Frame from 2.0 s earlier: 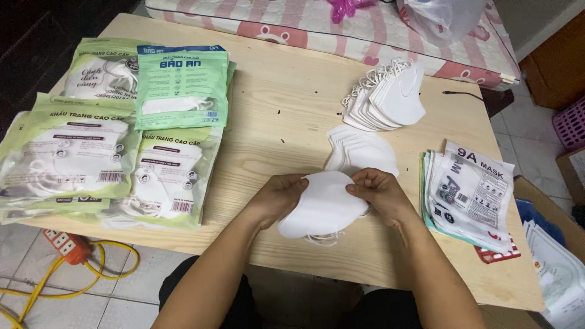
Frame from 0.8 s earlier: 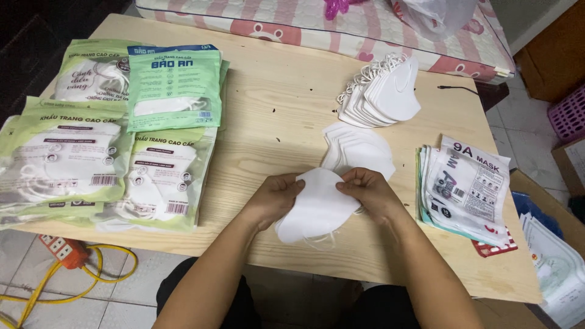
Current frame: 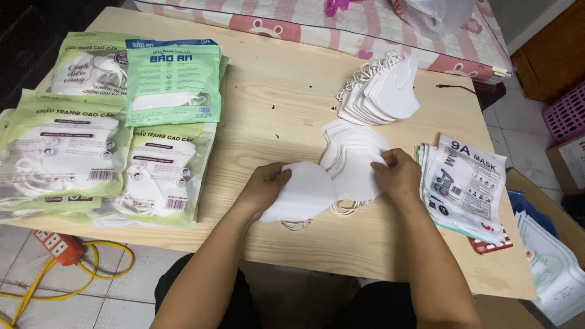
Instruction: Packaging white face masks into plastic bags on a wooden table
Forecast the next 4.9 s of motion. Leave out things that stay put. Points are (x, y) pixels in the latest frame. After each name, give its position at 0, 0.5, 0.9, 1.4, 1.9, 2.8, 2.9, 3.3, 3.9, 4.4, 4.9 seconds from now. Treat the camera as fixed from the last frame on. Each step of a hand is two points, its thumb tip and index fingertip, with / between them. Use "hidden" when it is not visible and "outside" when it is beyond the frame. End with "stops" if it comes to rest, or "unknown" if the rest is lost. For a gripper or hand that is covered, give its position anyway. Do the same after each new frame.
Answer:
white face mask: (360, 172) (370, 161) (324, 199) hidden hidden hidden hidden hidden hidden hidden hidden
white face mask: hidden hidden (361, 161) (361, 161) (362, 172) (328, 211) (324, 206) hidden hidden hidden hidden
white face mask: hidden hidden hidden hidden hidden (366, 152) (366, 152) (366, 152) (359, 171) (363, 196) (316, 207)
left hand: (291, 169)/(299, 171) (288, 167)/(295, 165) (301, 176)/(308, 175) (293, 175)/(300, 171) (290, 171)/(296, 170) (301, 179)/(307, 177) (305, 179)/(311, 178) (297, 181)/(302, 180) (293, 175)/(298, 172) (289, 174)/(292, 173) (307, 184)/(311, 181)
right hand: (372, 165)/(382, 157) (400, 152)/(400, 149) (333, 183)/(334, 181) (359, 166)/(362, 153) (376, 161)/(381, 154) (334, 186)/(334, 180) (328, 185)/(329, 180) (338, 172)/(337, 168) (376, 161)/(381, 153) (383, 173)/(381, 166) (323, 187)/(323, 180)

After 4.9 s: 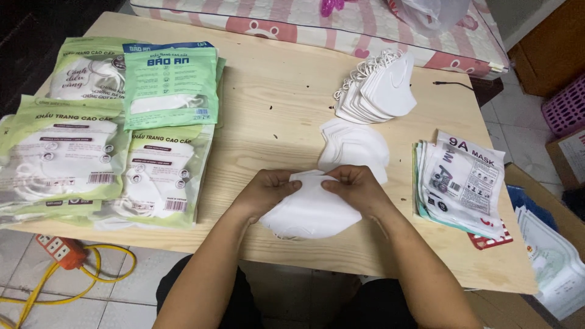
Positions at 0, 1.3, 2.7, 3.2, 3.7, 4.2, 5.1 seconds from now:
stack of white face masks: (303, 204) (293, 194) (289, 193) (303, 204) (303, 202) (297, 191) (288, 194)
white face mask: (362, 154) (365, 159) (326, 189) (312, 203) (309, 201) hidden hidden
white face mask: hidden hidden (362, 152) (362, 152) (362, 152) (362, 152) (337, 208)
left hand: (304, 184)/(309, 181) (289, 172)/(294, 167) (294, 171)/(297, 166) (301, 181)/(306, 173) (298, 174)/(304, 168) (288, 170)/(290, 163) (291, 176)/(293, 166)
right hand: (321, 186)/(321, 180) (389, 144)/(395, 139) (349, 171)/(348, 163) (322, 182)/(322, 179) (321, 181)/(327, 177) (357, 161)/(365, 148) (348, 184)/(350, 171)

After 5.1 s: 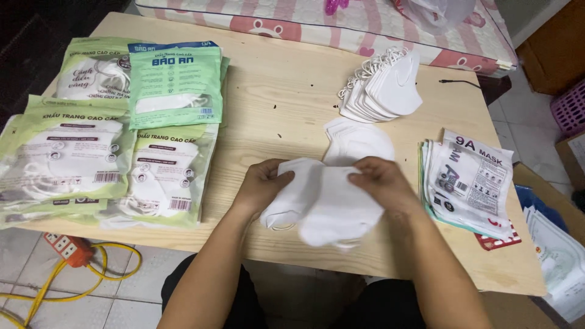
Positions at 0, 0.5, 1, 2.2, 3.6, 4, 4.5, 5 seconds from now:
stack of white face masks: (291, 193) (304, 201) (298, 196) (302, 196) (313, 200) (309, 197) (318, 168) (292, 196)
white face mask: (339, 207) (318, 203) hidden hidden hidden hidden hidden hidden
white face mask: (366, 146) (366, 146) (360, 162) (307, 194) hidden hidden hidden hidden
left hand: (294, 175)/(296, 165) (307, 182)/(307, 172) (296, 177)/(296, 167) (299, 177)/(297, 168) (282, 138)/(292, 159) (304, 184)/(306, 174) (288, 142)/(284, 146) (275, 152)/(299, 161)
right hand: (352, 183)/(353, 170) (323, 182)/(324, 176) (364, 169)/(379, 145) (326, 177)/(327, 158) (339, 199)/(327, 174) (353, 175)/(350, 156) (329, 188)/(334, 171) (305, 227)/(306, 199)

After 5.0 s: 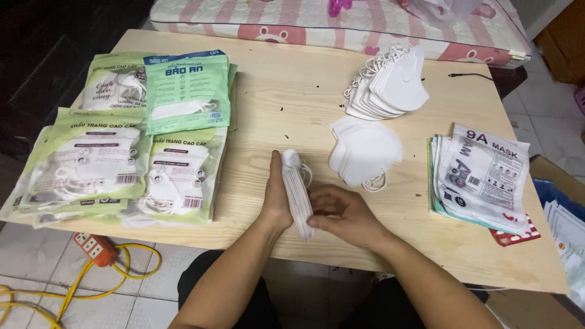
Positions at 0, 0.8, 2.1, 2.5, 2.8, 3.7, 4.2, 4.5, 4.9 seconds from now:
right hand: (309, 224)/(310, 196) (308, 213)/(303, 193) (322, 197)/(312, 175) (315, 207)/(311, 187) (324, 194)/(314, 172) (313, 210)/(309, 187) (319, 201)/(308, 187) (314, 207)/(312, 187) (318, 204)/(308, 189)

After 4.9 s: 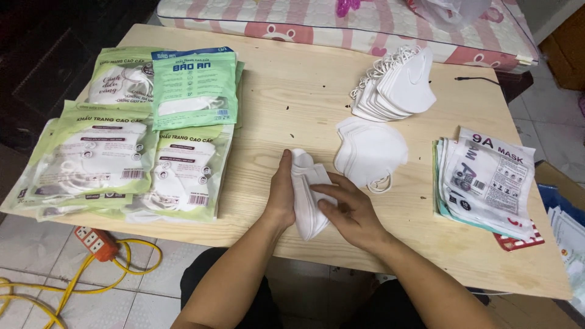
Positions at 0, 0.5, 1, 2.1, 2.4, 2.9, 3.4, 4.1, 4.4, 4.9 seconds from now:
stack of white face masks: (310, 194) (310, 194) (310, 193) (285, 145) (264, 136) (260, 135) (266, 134) (406, 212) (406, 218) (373, 219)
9A MASK plastic bag: (489, 179) (489, 179) (489, 179) (489, 179) (489, 178) (486, 176) (322, 198) (322, 180) (313, 181) (310, 177)
left hand: (290, 152)/(307, 160) (291, 150)/(307, 159) (289, 149)/(302, 157) (286, 157)/(285, 151) (267, 140)/(261, 127) (260, 143)/(255, 129) (261, 145)/(260, 135) (373, 226)/(361, 192) (345, 222)/(343, 189) (334, 207)/(334, 198)
right hand: (323, 204)/(313, 189) (329, 197)/(315, 181) (322, 203)/(318, 176) (446, 182)/(442, 165) (470, 211)/(464, 185) (471, 178)/(472, 158) (335, 137)/(326, 135) (418, 221)/(419, 211) (417, 222)/(416, 209) (383, 222)/(380, 208)

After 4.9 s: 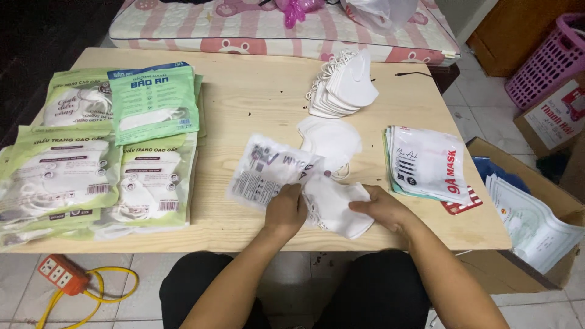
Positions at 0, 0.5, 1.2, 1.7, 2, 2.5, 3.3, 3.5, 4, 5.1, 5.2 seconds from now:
stack of white face masks: (338, 206) (335, 195) (311, 183) (297, 218) (290, 239) (302, 216) (319, 188) (308, 172) (314, 175) (95, 99) (97, 104)
9A MASK plastic bag: (277, 175) (287, 174) (296, 178) (299, 216) (293, 235) (305, 206) (326, 179) (311, 161) (320, 173) (105, 95) (106, 100)
left hand: (302, 200)/(302, 192) (311, 203)/(313, 187) (315, 212)/(319, 193) (305, 194)/(296, 167) (300, 199)/(296, 188) (294, 183)/(288, 176) (305, 210)/(296, 172) (293, 192)/(289, 184) (289, 177)/(252, 150) (161, 174)/(118, 174) (158, 174)/(117, 173)
right hand: (347, 206)/(344, 195) (340, 190)/(341, 179) (324, 199)/(323, 192) (322, 215)/(316, 204) (310, 215)/(305, 201) (321, 186)/(325, 176) (347, 162)/(352, 149) (349, 163)/(373, 144) (327, 182)/(330, 169) (116, 101)/(133, 96) (116, 100)/(133, 97)

